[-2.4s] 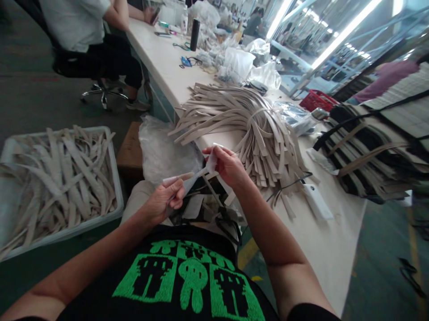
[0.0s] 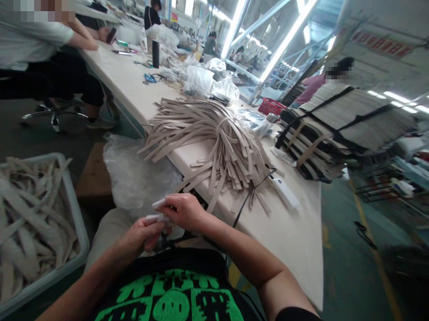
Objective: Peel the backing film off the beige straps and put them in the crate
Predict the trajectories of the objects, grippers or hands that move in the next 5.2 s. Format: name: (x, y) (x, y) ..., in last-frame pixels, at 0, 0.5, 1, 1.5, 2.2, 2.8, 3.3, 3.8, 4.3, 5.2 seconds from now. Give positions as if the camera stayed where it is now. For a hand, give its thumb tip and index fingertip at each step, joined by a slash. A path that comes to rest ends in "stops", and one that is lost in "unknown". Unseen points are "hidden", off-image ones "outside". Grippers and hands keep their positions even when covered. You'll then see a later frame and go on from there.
beige strap: hidden (193, 176) (204, 173) (167, 209) (165, 202) (166, 212) (165, 209) (167, 207) (165, 208) (164, 212)
translucent plastic film sleeve: (158, 212) (149, 218) (131, 218) (155, 219) (152, 216) (143, 205) (144, 204) (147, 206) (149, 208) (143, 208)
left hand: (166, 224)/(167, 235) (160, 223)/(154, 228) (136, 208)/(136, 211) (168, 217)/(166, 230) (164, 218)/(160, 228) (150, 199)/(147, 207) (150, 206)/(149, 210) (158, 206)/(153, 211) (162, 206)/(157, 211) (152, 200)/(150, 207)
right hand: (155, 211)/(159, 215) (194, 177)/(192, 173) (209, 161)/(208, 164) (169, 208)/(173, 217) (162, 205)/(164, 212) (169, 214)/(171, 222) (168, 212)/(171, 220) (169, 209)/(173, 218) (167, 211)/(174, 218) (167, 215)/(172, 222)

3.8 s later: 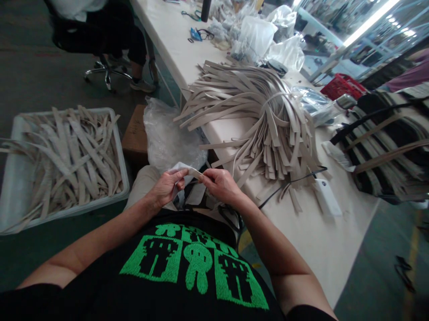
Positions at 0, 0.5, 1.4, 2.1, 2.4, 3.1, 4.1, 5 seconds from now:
beige strap: (197, 175) (194, 175) (193, 178) (191, 183) (194, 183) (206, 169) (201, 174) (205, 180)
translucent plastic film sleeve: (181, 169) (182, 171) (176, 170) (179, 172) (181, 170) (188, 172) (189, 170) (191, 169)
left hand: (191, 172)/(185, 174) (194, 172)/(188, 175) (184, 164)/(183, 170) (185, 165)/(187, 170) (186, 163)/(190, 170) (199, 168)/(197, 173) (194, 164)/(192, 170) (201, 170)/(200, 173)
right hand: (199, 177)/(201, 186) (196, 178)/(201, 186) (196, 182)/(199, 189) (195, 186)/(199, 193) (191, 186)/(189, 181) (199, 171)/(202, 175) (202, 180)/(205, 189) (206, 188)/(210, 201)

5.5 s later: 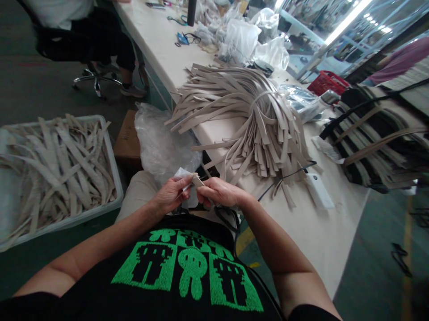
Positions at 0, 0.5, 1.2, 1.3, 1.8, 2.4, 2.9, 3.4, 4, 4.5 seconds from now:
beige strap: (198, 183) (201, 171) (205, 152) (221, 142) (195, 148) (211, 98) (217, 115) (221, 127) (187, 180) (180, 194)
translucent plastic film sleeve: (184, 177) (186, 182) (190, 171) (197, 165) (183, 171) (198, 152) (200, 135) (200, 133) (175, 178) (164, 192)
left hand: (194, 175)/(192, 181) (188, 183)/(187, 189) (172, 190)/(175, 196) (166, 183)/(166, 180) (200, 189)/(189, 192) (205, 220)/(195, 222) (195, 217)/(196, 216) (193, 216)/(190, 218) (158, 170)/(154, 175) (162, 166)/(158, 171)

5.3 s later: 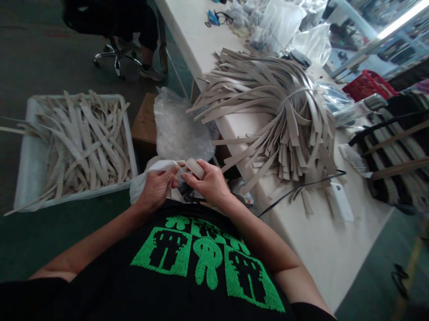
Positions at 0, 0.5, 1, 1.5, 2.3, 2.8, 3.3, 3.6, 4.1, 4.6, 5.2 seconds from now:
beige strap: (195, 169) (199, 170) (199, 185) (192, 180) (192, 173) (192, 168) (180, 166) (188, 169) (199, 169) (190, 165) (189, 166)
translucent plastic film sleeve: (161, 167) (171, 171) (165, 165) (169, 165) (172, 168) (170, 164) (156, 161) (157, 163) (156, 163) stops
left hand: (180, 166)/(178, 170) (189, 173)/(183, 187) (183, 165)/(184, 173) (181, 164)/(184, 173) (191, 172)/(184, 184) (184, 167)/(182, 172) (173, 163)/(176, 172) (174, 166)/(179, 174) (161, 160)/(163, 171) (163, 160)/(166, 171) (161, 163)/(161, 172)
right hand: (181, 175)/(188, 176) (193, 177)/(202, 179) (187, 184)/(199, 189) (192, 177)/(203, 190) (191, 177)/(200, 185) (197, 168)/(192, 160) (187, 167)/(182, 154) (189, 167)/(182, 160) (195, 170)/(191, 159) (188, 167)/(182, 156) (191, 170)/(185, 159)

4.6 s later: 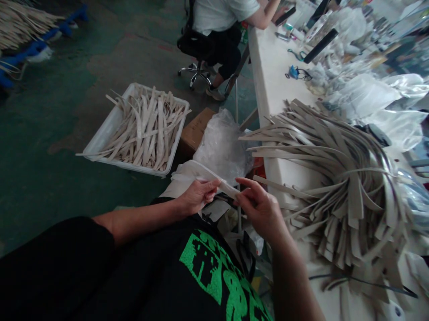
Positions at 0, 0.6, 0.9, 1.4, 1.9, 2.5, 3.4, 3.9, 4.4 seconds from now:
beige strap: (229, 190) (227, 190) (222, 191) (228, 199) (222, 195) (217, 241) (240, 147) (148, 161) (148, 161)
translucent plastic film sleeve: (201, 171) (199, 171) (207, 179) (203, 178) (214, 190) (217, 241) (237, 152) (148, 161) (148, 161)
translucent plastic film sleeve: hidden hidden hidden hidden hidden (190, 182) (182, 187) (195, 164) (211, 181)
left hand: (221, 179)/(213, 187) (218, 181)/(209, 186) (225, 189)/(214, 194) (221, 185)/(211, 189) (217, 176)/(215, 183) (225, 193)/(220, 195) (198, 181)/(205, 186) (193, 158)/(203, 157) (218, 172)/(227, 176)
right hand: (238, 195)/(234, 181) (238, 199)/(233, 185) (230, 198)/(227, 182) (247, 216)/(239, 210) (252, 212)/(243, 210) (264, 189)/(248, 191) (251, 110)/(246, 116) (214, 150)/(213, 153) (213, 185)/(213, 189)

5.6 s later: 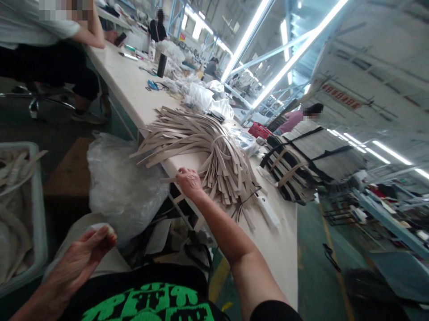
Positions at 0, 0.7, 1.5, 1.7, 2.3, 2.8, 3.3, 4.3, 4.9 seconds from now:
beige strap: (172, 180) (195, 165) (115, 224) (115, 225) (116, 227) (118, 226) (102, 231) (112, 225) (116, 222)
translucent plastic film sleeve: (97, 230) (81, 228) (76, 237) (75, 237) (78, 238) (76, 236) (54, 238) (58, 235) (56, 234)
left hand: (110, 230)/(102, 232) (100, 214)/(104, 219) (95, 220)/(103, 225) (94, 221)/(104, 224) (104, 223)/(111, 225) (105, 227)/(114, 232) (88, 228)/(87, 238) (99, 226)/(104, 231) (101, 226)/(105, 229)
right hand: (177, 182)/(176, 180) (192, 171)/(192, 179) (127, 226)/(139, 235) (128, 224)/(140, 234) (122, 228)/(134, 237) (126, 222)/(119, 218) (114, 229)/(111, 226) (128, 220)/(119, 209) (122, 224)/(118, 212)

